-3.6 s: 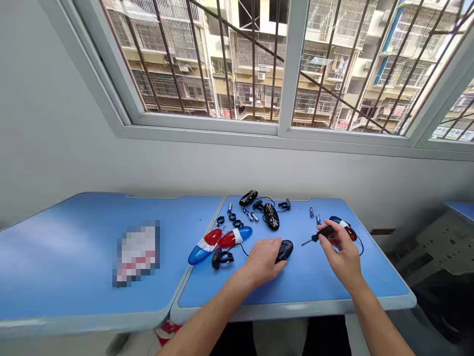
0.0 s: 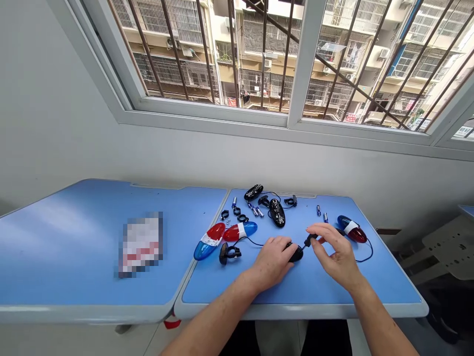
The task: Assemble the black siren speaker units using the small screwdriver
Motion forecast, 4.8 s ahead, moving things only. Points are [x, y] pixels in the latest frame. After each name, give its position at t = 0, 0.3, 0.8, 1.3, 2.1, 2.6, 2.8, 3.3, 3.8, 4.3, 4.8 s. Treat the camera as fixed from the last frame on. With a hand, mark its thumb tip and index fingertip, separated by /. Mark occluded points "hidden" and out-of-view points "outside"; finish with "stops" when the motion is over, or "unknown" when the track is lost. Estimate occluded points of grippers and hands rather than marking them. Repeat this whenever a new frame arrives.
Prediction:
right hand: [315, 240]/[306, 232] [313, 235]/[313, 222] [316, 237]/[309, 222] [308, 238]/[307, 229] [314, 237]/[307, 229] [314, 237]/[310, 227] [316, 237]/[311, 226] [312, 238]/[306, 230] stops

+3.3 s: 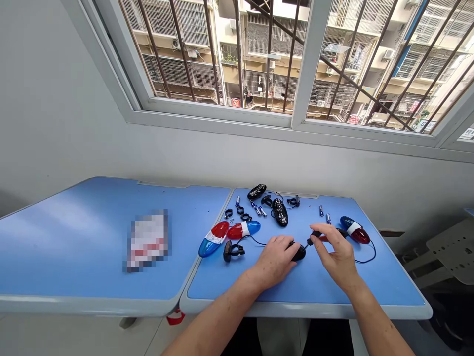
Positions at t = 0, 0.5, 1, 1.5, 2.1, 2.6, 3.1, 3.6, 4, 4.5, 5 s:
small black screwdriver: [313, 237] [313, 238] [314, 239] [312, 237] [311, 239] [314, 240] [325, 241] [323, 254] [320, 255] [320, 253] hidden
black wired siren base: [298, 253] [298, 252] [298, 252] [298, 253] [298, 253] [298, 252] [295, 250] [292, 245] [288, 244] [294, 242] [295, 239]
left hand: [292, 262]/[300, 249] [293, 262]/[300, 249] [293, 262]/[300, 249] [293, 261]/[300, 249] [292, 262]/[299, 250] [293, 262]/[300, 250] [290, 260]/[298, 248] [289, 260]/[295, 242] [282, 258]/[289, 232] [278, 251]/[297, 238] [285, 242]/[295, 242]
right hand: [315, 237]/[309, 229] [313, 239]/[307, 229] [313, 240]/[308, 231] [311, 241]/[308, 229] [312, 243]/[305, 230] [318, 243]/[310, 231] [328, 245]/[327, 235] [329, 259]/[328, 259] [327, 261]/[323, 255] [323, 259]/[318, 246] [307, 235]/[300, 230]

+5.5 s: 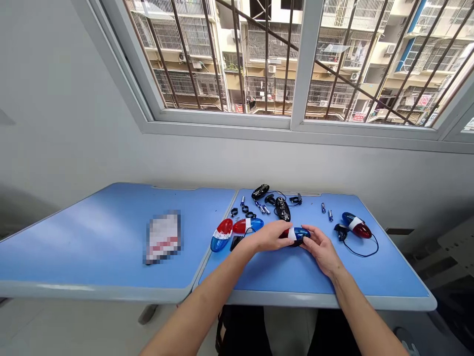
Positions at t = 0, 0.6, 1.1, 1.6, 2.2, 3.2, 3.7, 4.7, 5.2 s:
black wired siren base: [295, 241] [296, 243] [295, 243] [297, 239] [299, 235] stops
red, white and blue siren cover: [295, 233] [294, 233] [294, 232] [291, 227] [277, 231] [263, 251] [243, 209] [201, 225] [211, 219]
left hand: [292, 242]/[297, 231] [294, 244]/[296, 231] [297, 242]/[298, 231] [295, 236]/[296, 227] [278, 239]/[281, 222] [262, 261]/[264, 247] [246, 219]/[249, 203] [208, 230]/[201, 229] [216, 222]/[211, 221]
right hand: [303, 237]/[302, 227] [300, 242]/[301, 227] [301, 242]/[301, 230] [302, 242]/[303, 230] [307, 239]/[309, 228] [311, 236]/[313, 226] stops

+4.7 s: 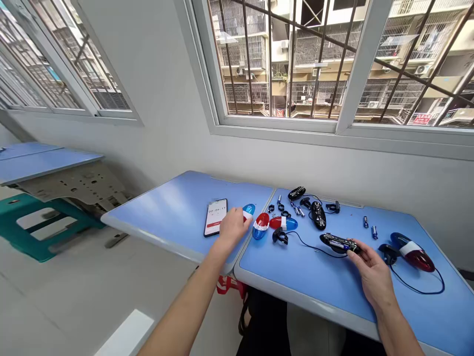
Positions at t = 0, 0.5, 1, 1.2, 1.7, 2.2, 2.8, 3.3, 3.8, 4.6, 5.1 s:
red, white and blue siren cover: [246, 213] [252, 209] [262, 202] [269, 202] [279, 184] [280, 185] [281, 188] [281, 191] stops
left hand: [250, 218]/[244, 216] [255, 213]/[251, 211] [265, 204]/[262, 198] [271, 206]/[269, 200] [282, 188]/[278, 183] [281, 189]/[278, 183] [283, 193]/[279, 186] [284, 194]/[280, 190] [253, 236]/[271, 222] [267, 228]/[263, 226] [267, 240]/[267, 219]
right hand: [348, 249]/[351, 239] [348, 249]/[351, 238] [348, 248]/[351, 238] [348, 249]/[351, 238] [347, 248]/[349, 238] [342, 249]/[343, 239] stops

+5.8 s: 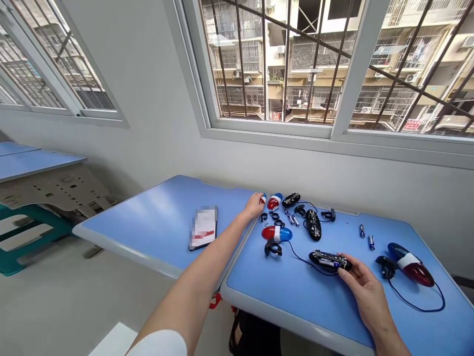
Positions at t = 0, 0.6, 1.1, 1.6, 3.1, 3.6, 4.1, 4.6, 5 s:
black wired siren base: [330, 261] [328, 259] [331, 259] [335, 260] [332, 260] [331, 260] [331, 259] [329, 262] [316, 238]
red, white and blue siren cover: [277, 233] [277, 233] [280, 233] [284, 235] [259, 201] [254, 211] stops
left hand: [263, 204]/[266, 194] [266, 200]/[268, 193] [279, 227]/[279, 225] [284, 240]/[281, 237] [263, 203]/[257, 200] [259, 213]/[252, 215] [298, 241]/[298, 223] [327, 276]/[338, 258] [317, 249]/[319, 235]

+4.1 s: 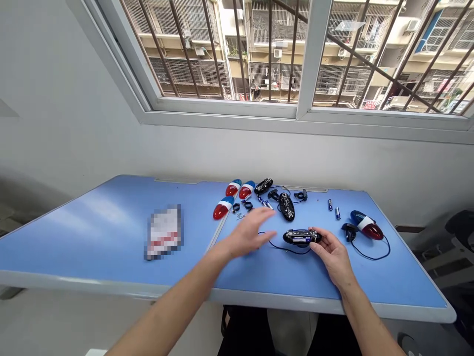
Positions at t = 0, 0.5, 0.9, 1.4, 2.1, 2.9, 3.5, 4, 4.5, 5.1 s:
black wired siren base: [302, 237] [300, 241] [288, 221] [282, 223] [281, 249] [274, 271] [272, 267] [278, 268] [280, 271] [276, 270]
left hand: [270, 227]/[269, 210] [300, 253]/[309, 235] [289, 231]/[291, 218] [282, 232]/[284, 220] [275, 261]/[283, 239] [265, 288]/[276, 258] [265, 282]/[276, 255] [270, 282]/[280, 258] [272, 286]/[281, 261] [268, 288]/[278, 260]
right hand: [312, 243]/[313, 230] [309, 248]/[308, 229] [316, 237]/[313, 229] [308, 236]/[304, 227] [302, 229]/[298, 230] [245, 219]/[246, 223] [280, 233]/[272, 231] [288, 250]/[287, 255] [275, 232]/[276, 235] [250, 223]/[250, 226]

